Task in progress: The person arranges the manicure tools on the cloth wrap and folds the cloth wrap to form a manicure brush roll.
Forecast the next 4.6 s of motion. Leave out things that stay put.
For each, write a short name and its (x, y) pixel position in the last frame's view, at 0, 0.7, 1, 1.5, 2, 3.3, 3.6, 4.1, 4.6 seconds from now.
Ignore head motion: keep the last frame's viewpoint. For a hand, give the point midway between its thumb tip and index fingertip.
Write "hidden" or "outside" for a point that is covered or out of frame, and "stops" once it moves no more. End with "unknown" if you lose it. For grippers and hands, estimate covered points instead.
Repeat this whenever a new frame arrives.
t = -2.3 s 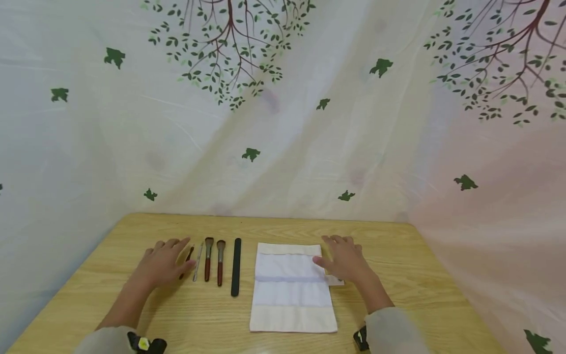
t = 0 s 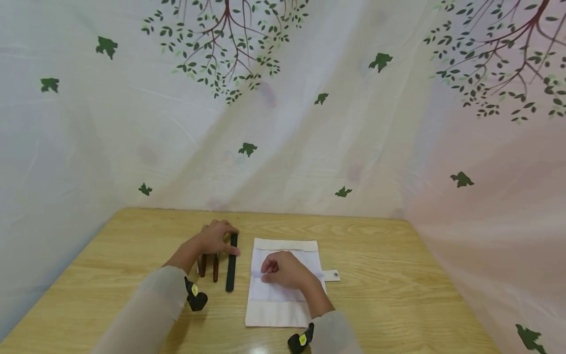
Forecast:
black nail file: (232, 263) (232, 259) (234, 249) (251, 240) (257, 242) (258, 257) (259, 261) (258, 270) (257, 275)
left hand: (241, 242) (241, 232) (242, 218) (251, 208) (257, 212) (259, 231) (261, 234) (261, 239) (260, 248)

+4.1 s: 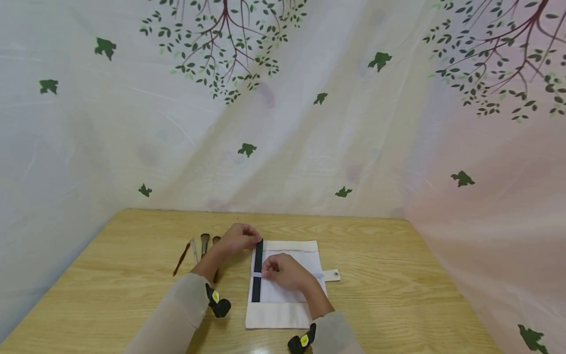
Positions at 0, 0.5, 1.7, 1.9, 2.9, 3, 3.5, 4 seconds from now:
red-handled brush: (216, 240) (216, 240) (216, 240) (216, 240) (216, 240) (216, 240) (224, 263) (233, 264)
left hand: (261, 239) (260, 249) (260, 253) (260, 253) (228, 231) (224, 231) (217, 244) (228, 246)
right hand: (266, 274) (266, 274) (281, 278) stops

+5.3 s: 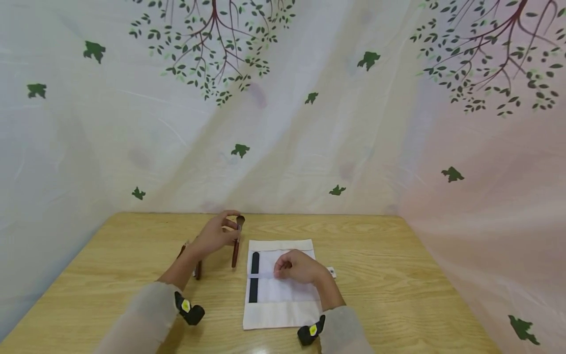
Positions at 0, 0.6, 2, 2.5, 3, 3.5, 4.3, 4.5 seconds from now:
red-handled brush: (237, 241) (258, 239) (268, 257) (269, 271) (269, 276) (269, 280) stops
left hand: (242, 223) (259, 222) (270, 238) (271, 249) (269, 251) (268, 256) stops

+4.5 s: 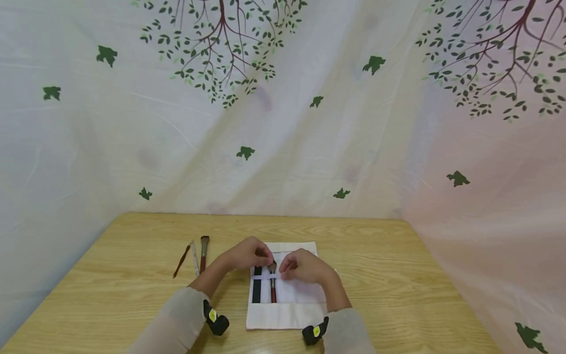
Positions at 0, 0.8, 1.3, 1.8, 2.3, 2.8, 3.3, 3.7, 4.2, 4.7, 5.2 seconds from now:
left hand: (272, 262) (272, 261) (272, 261) (272, 261) (272, 258) (267, 251) (244, 239) (221, 235) (212, 244) (215, 246) (217, 246)

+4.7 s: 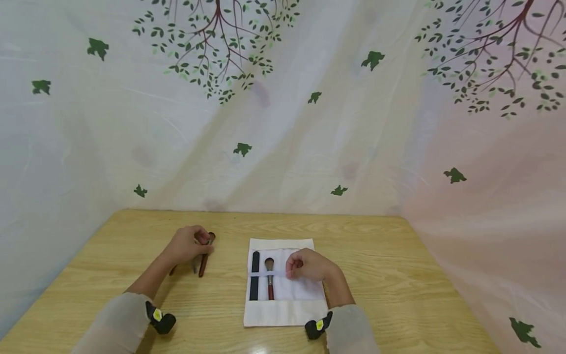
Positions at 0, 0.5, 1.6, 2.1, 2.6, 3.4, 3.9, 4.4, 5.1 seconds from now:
red-handled brush: (206, 255) (211, 255) (233, 242) (256, 242) (276, 245) (279, 253) (280, 257) (281, 260) (283, 271)
left hand: (212, 244) (214, 244) (235, 224) (257, 225) (275, 226) (280, 236) (283, 240) (285, 242) (286, 251)

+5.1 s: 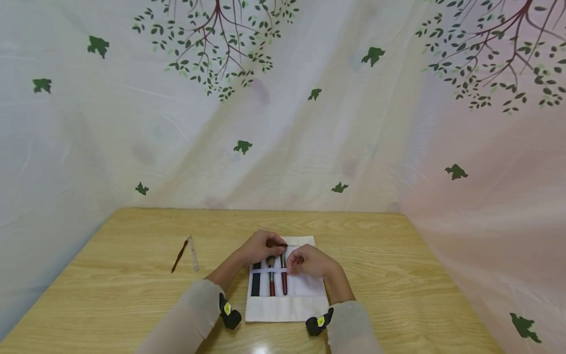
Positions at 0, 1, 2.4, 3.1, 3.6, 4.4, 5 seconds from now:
left hand: (286, 248) (285, 255) (285, 256) (284, 255) (281, 244) (234, 231) (193, 235)

